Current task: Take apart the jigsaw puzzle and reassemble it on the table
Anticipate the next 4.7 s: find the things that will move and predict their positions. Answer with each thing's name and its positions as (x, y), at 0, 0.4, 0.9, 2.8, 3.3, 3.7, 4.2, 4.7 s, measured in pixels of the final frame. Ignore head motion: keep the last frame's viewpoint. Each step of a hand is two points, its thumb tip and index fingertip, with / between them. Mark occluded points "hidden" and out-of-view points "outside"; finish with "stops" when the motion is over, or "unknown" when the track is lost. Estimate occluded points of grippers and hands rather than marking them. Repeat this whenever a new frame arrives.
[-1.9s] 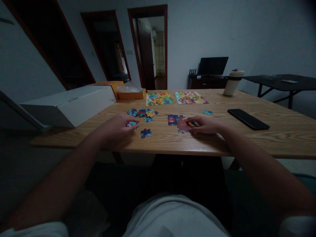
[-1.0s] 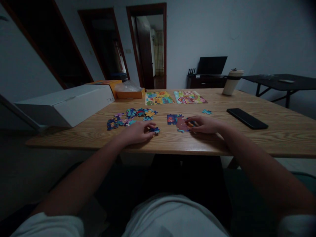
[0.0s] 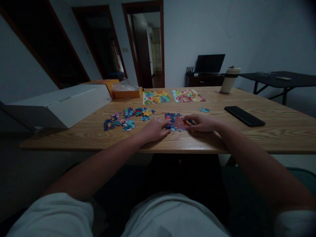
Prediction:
left hand: (171, 130)/(172, 127) (170, 130)/(172, 128) (168, 133)/(175, 124) (164, 106)/(165, 101) (117, 124)/(117, 122) unknown
right hand: (187, 129)/(181, 122) (187, 129)/(181, 122) (190, 116)/(188, 111) (214, 97)/(211, 97) (209, 106)/(206, 106) (206, 108)/(205, 108) (205, 108)/(203, 109) (203, 109)/(201, 109)

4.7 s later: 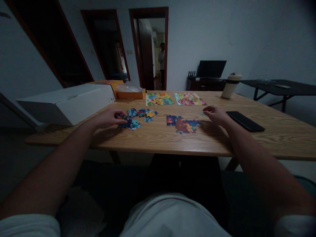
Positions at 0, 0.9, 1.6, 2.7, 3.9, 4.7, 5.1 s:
blue and orange puzzle piece: (124, 122) (186, 114) (193, 111) hidden (193, 119) stops
blue puzzle piece: (125, 125) (181, 112) (179, 111) (176, 110) (168, 108) (172, 113) (172, 113)
left hand: (132, 122)/(128, 120) (189, 119)/(187, 114) (181, 115)/(181, 102) (175, 107)/(176, 103) (168, 103)/(171, 102) (173, 111)/(177, 110) (172, 110)/(174, 107)
right hand: (204, 112)/(203, 113) (188, 117)/(188, 117) (194, 110)/(197, 110) unknown

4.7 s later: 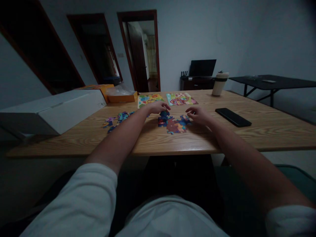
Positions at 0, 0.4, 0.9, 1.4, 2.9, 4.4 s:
blue puzzle piece: (164, 114) (164, 115) (170, 107) (171, 107) (176, 118) (185, 114)
left hand: (165, 112)/(170, 111) (165, 112)/(167, 109) (169, 109)/(167, 103) (169, 109)/(168, 105) (172, 121)/(173, 118) (125, 115)/(125, 111)
right hand: (188, 114)/(186, 113) (188, 114)/(185, 114) (171, 110)/(171, 112) (173, 108)/(172, 110) (178, 117)/(178, 115) (188, 115)/(188, 114)

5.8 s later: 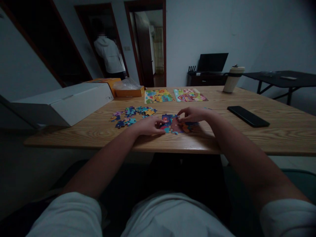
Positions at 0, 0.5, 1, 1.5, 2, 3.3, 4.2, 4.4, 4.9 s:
blue puzzle piece: hidden hidden hidden hidden (193, 110) (200, 108) stops
red and teal puzzle piece: (164, 129) (166, 129) (167, 129) stops
navy puzzle piece with orange tip: (120, 124) (120, 124) (120, 124) (120, 124) (120, 124) hidden (142, 124) (160, 132) (167, 137)
left hand: (165, 133)/(167, 127) (168, 134)/(166, 125) (169, 133)/(169, 124) (170, 133)/(169, 131) (172, 130)/(171, 129) unknown
right hand: (179, 122)/(177, 117) (179, 126)/(176, 119) (179, 125)/(177, 119) (179, 122)/(177, 118) (198, 101)/(198, 100) (202, 111)/(200, 110) (204, 111)/(200, 110) (203, 111)/(199, 110) (200, 111)/(200, 110)

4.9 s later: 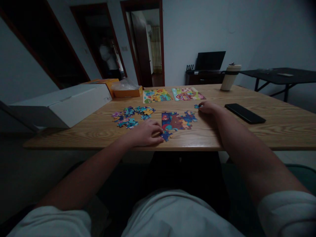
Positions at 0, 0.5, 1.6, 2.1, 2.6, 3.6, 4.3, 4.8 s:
navy puzzle piece with orange tip: (165, 136) (168, 137) (178, 109) (179, 114) (180, 115) hidden hidden hidden
left hand: (163, 139)/(163, 135) (165, 138)/(170, 137) (170, 110)/(176, 104) (173, 118)/(175, 118) (178, 121)/(179, 117) (182, 122)/(182, 116) (184, 123)/(185, 116) (173, 108)/(173, 101)
right hand: (198, 110)/(198, 108) (200, 110)/(197, 108) (180, 109)/(179, 108) (184, 113)/(183, 112) (184, 114)/(181, 113) (189, 110)/(187, 107) (190, 116)/(188, 116) (197, 102)/(194, 102)

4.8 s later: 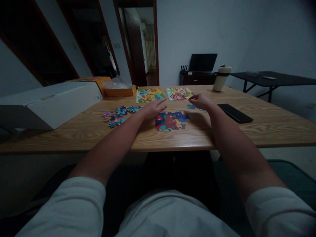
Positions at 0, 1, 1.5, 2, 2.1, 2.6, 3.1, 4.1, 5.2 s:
partly assembled bear puzzle: (171, 121) (171, 121) (171, 121) (171, 121) (170, 121) (167, 127) stops
red and teal puzzle piece: (160, 127) (160, 127) (160, 127) (161, 127) (161, 128) (156, 135) stops
dark puzzle piece with yellow markings: hidden (144, 109) (151, 109) (154, 108) (156, 110) (164, 111) (144, 101) hidden hidden
left hand: (166, 108)/(167, 101) (145, 116)/(146, 112) (149, 108)/(149, 111) (151, 108)/(152, 110) (153, 108)/(155, 110) (162, 109)/(164, 107) (143, 99)/(144, 102) (119, 125)/(121, 120) (142, 114)/(143, 106)
right hand: (190, 102)/(188, 102) (184, 109)/(184, 108) (179, 113)/(179, 111) (180, 115)/(179, 113) (179, 116)/(179, 114) (177, 116)/(176, 117) unknown

